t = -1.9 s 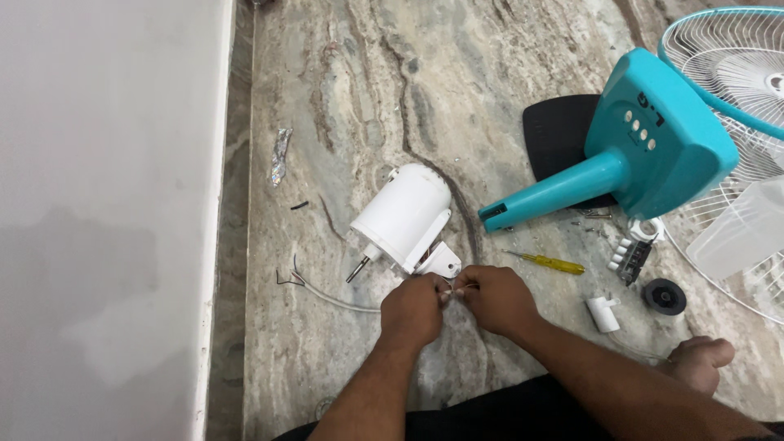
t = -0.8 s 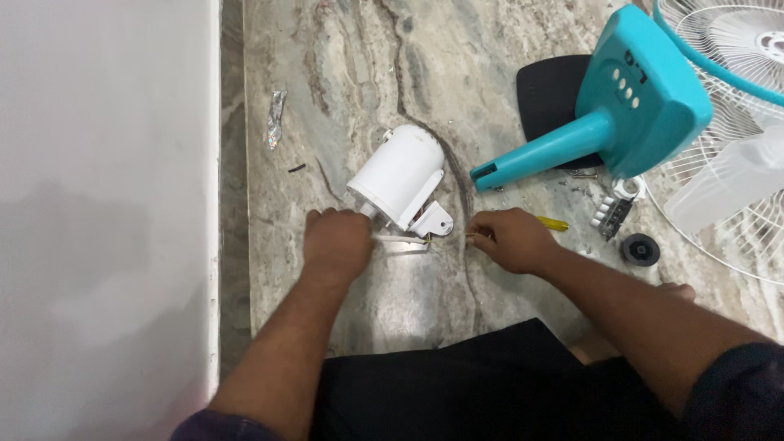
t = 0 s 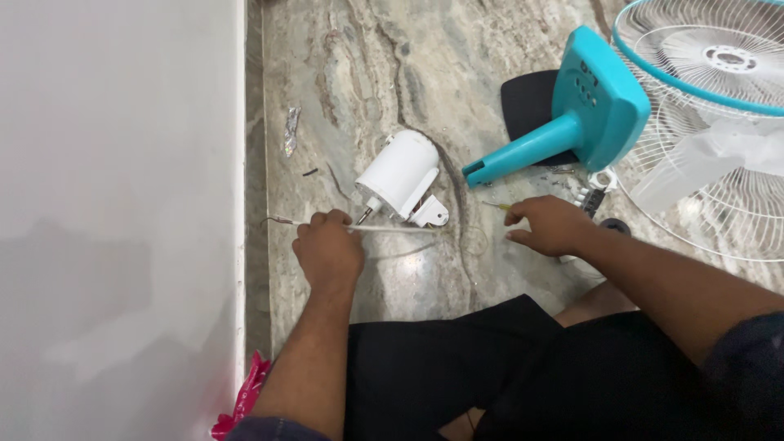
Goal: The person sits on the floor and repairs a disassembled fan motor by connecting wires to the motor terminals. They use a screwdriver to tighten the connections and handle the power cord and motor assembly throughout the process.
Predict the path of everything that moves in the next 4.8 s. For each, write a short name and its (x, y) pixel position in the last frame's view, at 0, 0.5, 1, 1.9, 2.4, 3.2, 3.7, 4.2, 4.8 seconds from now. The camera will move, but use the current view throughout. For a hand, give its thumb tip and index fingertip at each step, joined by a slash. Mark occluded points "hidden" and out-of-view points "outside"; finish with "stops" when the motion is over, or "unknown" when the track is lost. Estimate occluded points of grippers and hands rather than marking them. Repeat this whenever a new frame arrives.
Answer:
white sheathed power cable: (363, 228) (372, 247) (383, 248) (389, 267) (367, 270) (366, 282) (365, 268) (360, 269) (356, 270)
teal fan base with stand: (581, 115) (597, 107) stops
thin yellow wire: (467, 231) (477, 243) (477, 243) (477, 243) (477, 250) (473, 260) (462, 251) (452, 242) (447, 245)
left hand: (353, 235)/(347, 223) (357, 254)/(346, 239) (380, 253)/(367, 209) (391, 275)/(387, 258) (414, 277)/(407, 256) (420, 265)/(424, 258) (425, 259)/(431, 251) (432, 246)/(433, 243) (434, 250)/(432, 250)
right hand: (511, 237)/(512, 224) (629, 144)/(670, 114) (627, 135)/(654, 127) (497, 230)/(499, 217) (501, 266)/(494, 242) (488, 268)/(484, 266) (486, 266)/(481, 226) (460, 248)/(459, 237) (449, 250)/(449, 247)

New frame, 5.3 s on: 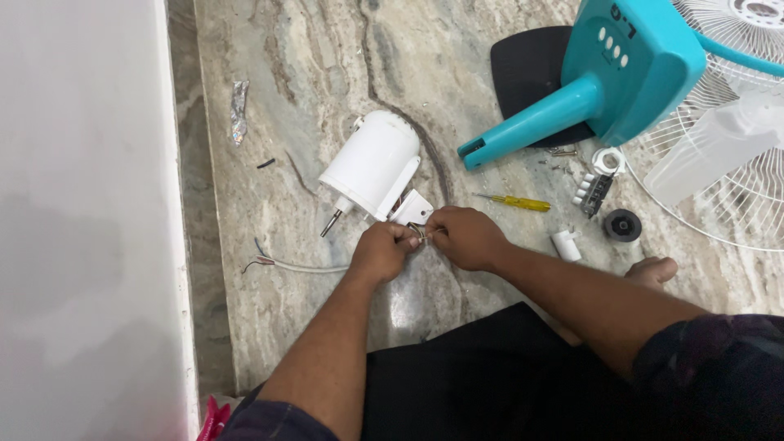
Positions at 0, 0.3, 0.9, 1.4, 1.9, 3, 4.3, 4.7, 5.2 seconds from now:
white fan motor: (371, 164) (371, 164) (371, 164) (371, 164) (371, 164) (384, 169) (377, 168) (342, 135) (370, 142)
white sheathed power cable: (336, 268) (336, 264) (338, 263) (337, 264) (341, 267) (358, 252) (351, 263) (330, 220) (338, 245)
left hand: (417, 241)/(416, 241) (418, 237)/(418, 237) (421, 244)/(416, 238) (423, 245)/(418, 242) (419, 243)/(418, 240) (298, 265)/(304, 271) (420, 242)/(423, 240) (385, 209)/(392, 200) (409, 226)/(414, 216)
right hand: (434, 237)/(434, 235) (431, 237)/(432, 235) (437, 234)/(435, 235) (434, 238)/(435, 236) (430, 241)/(434, 238) (469, 228)/(454, 226) (457, 235)/(458, 231) (443, 220)/(436, 207) (446, 216)/(443, 210)

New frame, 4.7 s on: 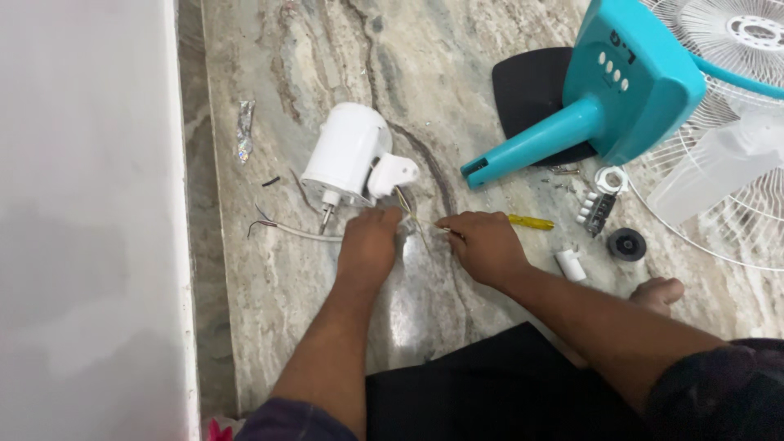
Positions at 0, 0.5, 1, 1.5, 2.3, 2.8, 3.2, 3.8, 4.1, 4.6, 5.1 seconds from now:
white fan motor: (348, 154) (375, 161) (385, 168) (391, 173) stops
white sheathed power cable: (336, 239) (343, 264) (342, 271) (347, 275) (351, 267) (350, 273) stops
thin yellow wire: (435, 232) (449, 231) (454, 209) hidden hidden hidden hidden hidden hidden hidden hidden
left hand: (390, 227)/(398, 218) (414, 244)/(419, 235) (419, 257)/(422, 258) (426, 267)/(427, 262) (421, 250)/(423, 252) (430, 256)/(429, 252) (431, 256)/(428, 252) (432, 259)/(429, 252) (431, 261)/(430, 253) (432, 255)/(431, 253) (434, 252)/(431, 251)
right hand: (449, 239)/(441, 226) (451, 235)/(448, 228) (460, 244)/(461, 236) (444, 263)/(443, 253) (441, 252)/(443, 252) (445, 248)/(447, 245) (443, 251)/(445, 252) (442, 253)/(446, 252) (450, 256)/(451, 252) (448, 247)/(452, 243) (444, 247)/(447, 245)

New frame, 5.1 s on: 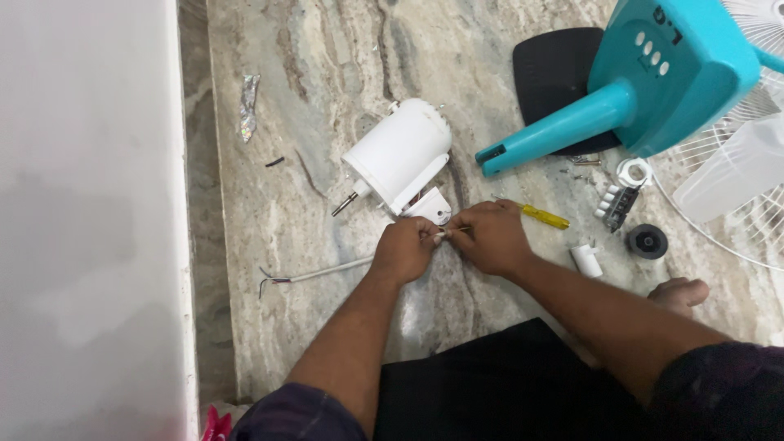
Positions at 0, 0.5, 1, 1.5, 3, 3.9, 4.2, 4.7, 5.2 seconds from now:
white sheathed power cable: (355, 262) (350, 264) (358, 265) (335, 245) (376, 262) (342, 318) (333, 301) (340, 286) (342, 289)
thin yellow wire: hidden (449, 234) (473, 241) (477, 224) hidden (463, 230) (467, 226) (465, 230) (462, 235)
left hand: (439, 239)/(436, 238) (439, 246)/(433, 239) (375, 273)/(369, 265) (264, 267)/(266, 265) (293, 276)/(295, 280) (426, 257)/(411, 239) (411, 252)/(414, 247) (406, 254)/(424, 237) (411, 254)/(432, 228)
right hand: (450, 235)/(453, 232) (451, 244)/(452, 228) (499, 258)/(502, 241) (508, 219)/(512, 211) (436, 266)/(426, 227) (489, 247)/(487, 234) (494, 221)/(498, 218) (501, 207)/(497, 222) (487, 210)/(484, 227)

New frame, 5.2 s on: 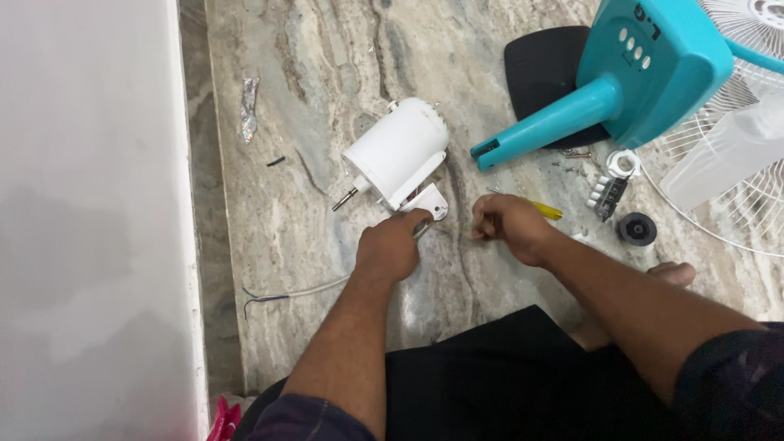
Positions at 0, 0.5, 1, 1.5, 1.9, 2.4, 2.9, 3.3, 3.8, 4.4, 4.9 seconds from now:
white fan motor: (396, 152) (396, 152) (396, 152) (396, 152) (396, 152) (408, 157) (432, 153) stops
white sheathed power cable: (339, 282) (342, 285) (340, 289) (327, 324) (342, 300) (348, 262) (346, 246) (345, 248) (346, 250) (348, 254) (347, 259)
left hand: (407, 246)/(427, 220) (407, 245)/(424, 223) (428, 239)/(425, 227) (428, 233)/(426, 224) (414, 234)/(419, 228) (425, 239)/(432, 233) (422, 242)/(431, 239) (423, 240)/(429, 240) (429, 242)/(434, 238) (433, 242)/(435, 237) (437, 244)/(436, 241)
right hand: (480, 201)/(477, 218) (482, 235)/(476, 189) (468, 239)/(465, 181) (464, 240)/(457, 224) (461, 243)/(457, 236) (457, 246)/(451, 235) (457, 243)/(450, 236) (448, 243)/(452, 240) (447, 243)/(449, 240) (445, 246)/(446, 242) (449, 240)/(453, 235)

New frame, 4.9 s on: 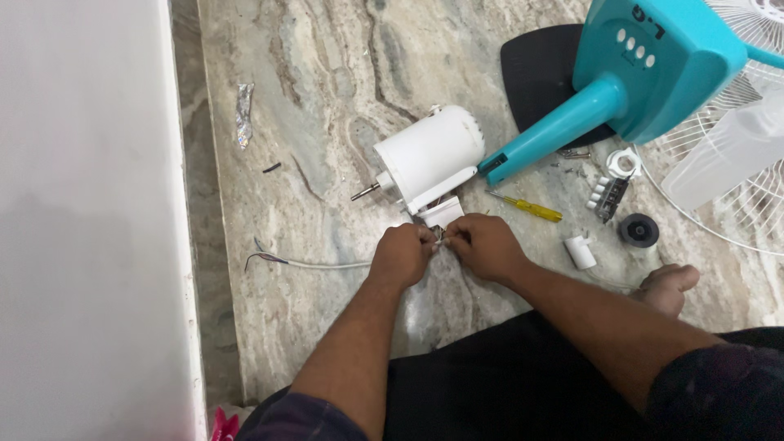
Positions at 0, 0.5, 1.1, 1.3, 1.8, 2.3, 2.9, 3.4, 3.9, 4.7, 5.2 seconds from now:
white sheathed power cable: (347, 266) (349, 268) (348, 268) (347, 254) (347, 256) (349, 257) (350, 264) (349, 262) (344, 267) (350, 266) (343, 234)
thin yellow wire: hidden hidden hidden hidden hidden hidden hidden (453, 241) (475, 226) (475, 226) (469, 238)
left hand: (436, 249)/(435, 245) (439, 249)/(438, 241) (429, 252)/(431, 241) (429, 248)/(433, 241) (432, 248)/(438, 238) (432, 249)/(434, 243) (438, 251)/(435, 243) (434, 252)/(430, 243) (396, 209)/(398, 207) (365, 250)/(356, 269) (350, 226)/(356, 228)
right hand: (448, 244)/(452, 240) (446, 244)/(450, 243) (450, 249)/(451, 243) (450, 244)/(452, 238) (446, 247)/(448, 243) (449, 243)/(452, 238) (447, 246)/(452, 244) (450, 252)/(451, 246) (529, 183)/(517, 180) (585, 158)/(545, 178) (480, 212)/(478, 221)

